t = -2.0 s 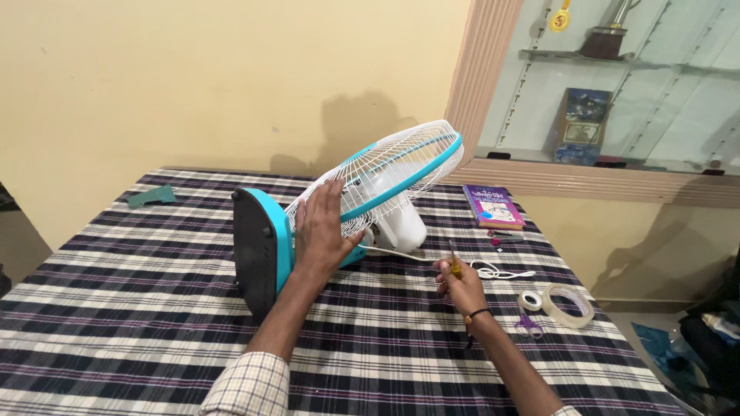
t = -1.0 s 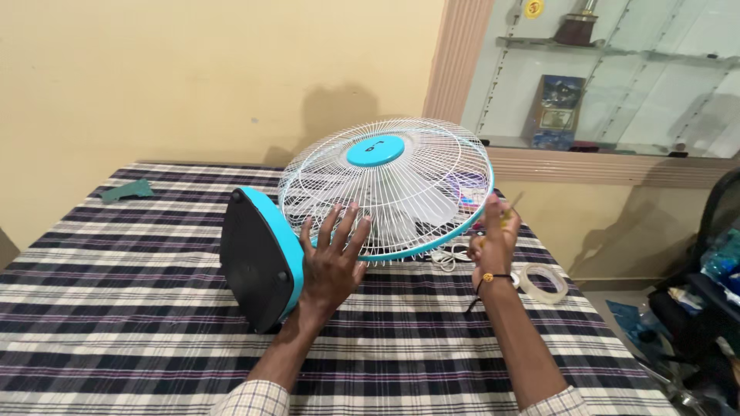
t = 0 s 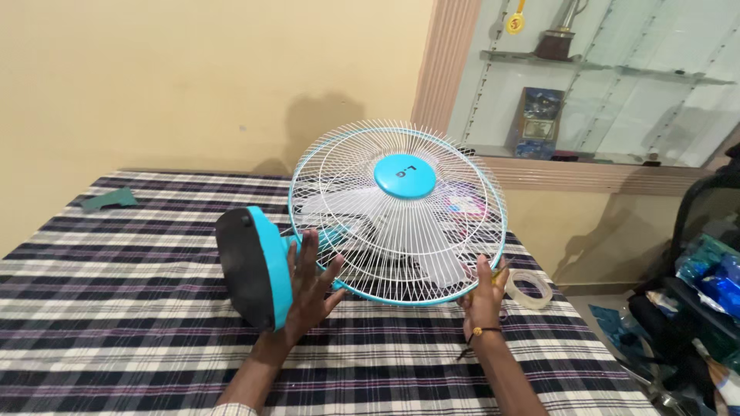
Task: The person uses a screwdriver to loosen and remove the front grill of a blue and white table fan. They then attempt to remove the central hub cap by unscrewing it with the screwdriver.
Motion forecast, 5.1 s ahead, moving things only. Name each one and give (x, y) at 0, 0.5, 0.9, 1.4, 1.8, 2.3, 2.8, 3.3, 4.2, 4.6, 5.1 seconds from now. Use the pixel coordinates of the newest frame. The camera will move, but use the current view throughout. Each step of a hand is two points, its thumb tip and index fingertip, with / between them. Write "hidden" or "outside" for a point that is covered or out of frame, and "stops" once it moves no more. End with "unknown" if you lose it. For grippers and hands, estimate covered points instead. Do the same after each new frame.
yellow-handled screwdriver: (498, 275) (501, 265) (516, 264) (499, 292) (495, 298) (484, 307) (479, 302) (476, 302) (465, 304) (460, 309) (458, 313)
blue grill retaining band: (376, 300) (373, 292) (395, 280) (402, 288) (404, 290) (401, 311) (397, 305) (388, 317) (387, 300) (381, 298) (375, 301)
left hand: (351, 295)/(342, 258) (326, 263)/(284, 217) (318, 257)/(305, 206) (314, 254)/(310, 207) (309, 240)/(309, 221) (308, 255)/(304, 211) (308, 242)/(305, 216) (320, 266)/(307, 253) (366, 254)/(324, 240) (356, 246)/(327, 225) (355, 253)/(325, 232)
right hand: (482, 258)/(493, 251) (489, 249)/(487, 258) (505, 244)/(498, 252) (515, 258)/(497, 264) (514, 265)/(495, 271) (505, 279)/(481, 274) (501, 275)/(475, 272) (497, 272)/(479, 269) (490, 272)/(471, 273) (479, 274)/(462, 286) (473, 272)/(459, 293)

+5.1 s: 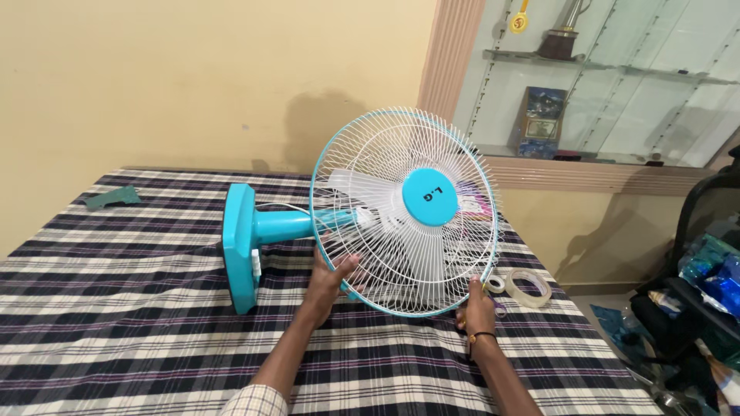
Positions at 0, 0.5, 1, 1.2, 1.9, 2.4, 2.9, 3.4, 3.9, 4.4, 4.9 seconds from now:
yellow-handled screwdriver: (461, 318) (495, 281) (416, 302) (383, 315) (368, 324) (366, 321) (363, 317) (361, 316) (350, 307) stops
blue grill retaining band: (377, 307) (372, 309) (370, 307) (368, 305) (365, 304) (363, 302) (361, 301) (361, 297) (356, 294) stops
left hand: (357, 260)/(325, 236) (356, 265)/(324, 254) (353, 266)/(320, 256) (346, 271)/(318, 262) (339, 286)/(337, 291) (339, 286)/(337, 289) (336, 281)/(335, 280) (331, 270)/(330, 268) stops
right hand: (476, 275)/(462, 297) (479, 272)/(489, 279) (404, 301)/(410, 293) (386, 324)/(382, 320) (374, 329)/(365, 329) (372, 327)/(363, 318) (365, 325)/(358, 311) (355, 320)/(353, 298) (354, 313)/(343, 315) (348, 317)/(354, 314) (352, 315)/(345, 308)

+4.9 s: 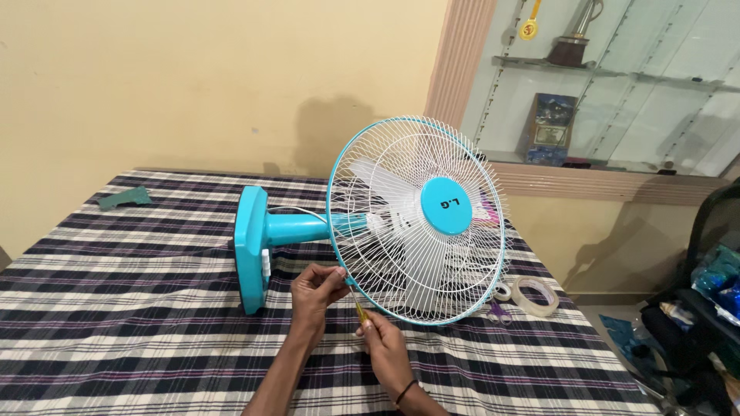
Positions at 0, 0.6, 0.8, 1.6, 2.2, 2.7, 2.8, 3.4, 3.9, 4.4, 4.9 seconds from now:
right hand: (364, 321)/(356, 313) (360, 327)/(367, 308) (367, 322)/(362, 306) (361, 321)/(366, 309) (364, 320)/(361, 321) (372, 319)/(368, 308) (370, 323)/(365, 309) (366, 319)/(371, 309) (366, 325)/(371, 319) (363, 322)/(368, 306) (365, 323)/(370, 314)

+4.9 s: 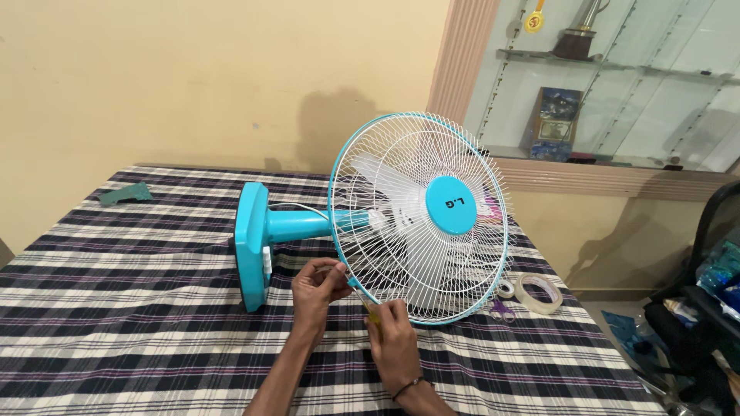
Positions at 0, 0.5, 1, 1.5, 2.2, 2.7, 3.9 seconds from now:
yellow-handled screwdriver: (373, 314) (375, 313) (379, 321) (379, 341) (387, 342) stops
left hand: (342, 266)/(342, 264) (354, 276)/(342, 264) (357, 279)/(343, 265) (358, 281)/(341, 263) (356, 282)/(335, 257) (321, 265)/(307, 247) (341, 277)/(344, 281)
right hand: (367, 321)/(372, 311) (370, 321)/(372, 311) (374, 327)/(376, 314) (386, 349)/(384, 341) (379, 318)/(390, 270) (381, 316)/(391, 270) (385, 309)/(386, 298)

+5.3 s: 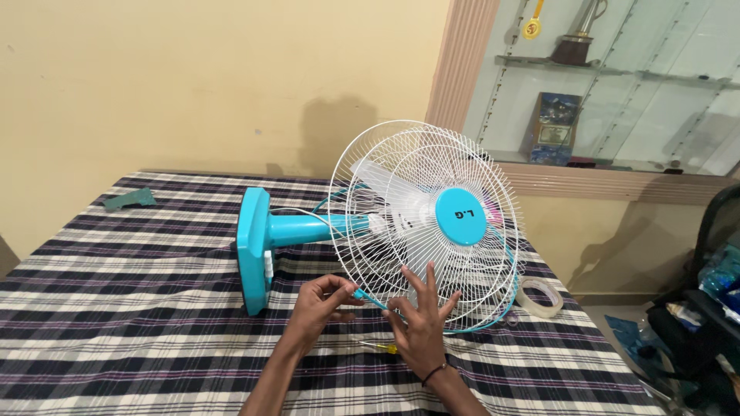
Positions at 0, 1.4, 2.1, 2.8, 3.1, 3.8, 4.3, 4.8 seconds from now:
left hand: (353, 288)/(355, 290) (362, 299)/(360, 304) (366, 302)/(365, 307) stops

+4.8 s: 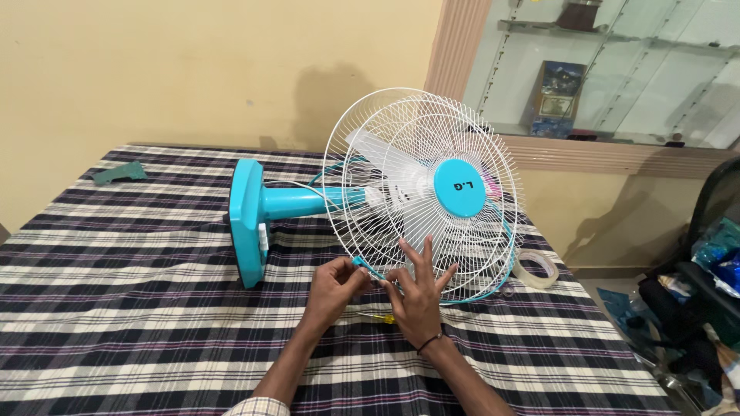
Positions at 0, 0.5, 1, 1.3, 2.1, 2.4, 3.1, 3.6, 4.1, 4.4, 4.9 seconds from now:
blue grill retaining band: (372, 270) (371, 269) (373, 267) (373, 267) (376, 266) (375, 264) (378, 263) (369, 267) (460, 303) stops
small metal screw: hidden hidden hidden hidden (350, 258) (332, 251) (326, 277) (322, 298) hidden hidden hidden
left hand: (364, 272)/(365, 275) (365, 269)/(370, 278) (365, 268)/(370, 279) (362, 267)/(374, 278) (346, 261)/(349, 258) (338, 258)/(342, 264) (336, 284)/(336, 271) (316, 302)/(315, 298) (394, 289)/(395, 279) (382, 282)/(381, 272) (394, 296)/(390, 263)
right hand: (383, 279)/(388, 282) (383, 279)/(387, 281) (384, 276)/(387, 279) (384, 277)/(388, 280) (385, 275)/(388, 279) (384, 273)/(389, 276) (387, 273)/(391, 273) (382, 278)/(387, 278) (388, 289)/(388, 278) (393, 285)/(396, 264) (402, 273)/(399, 274)

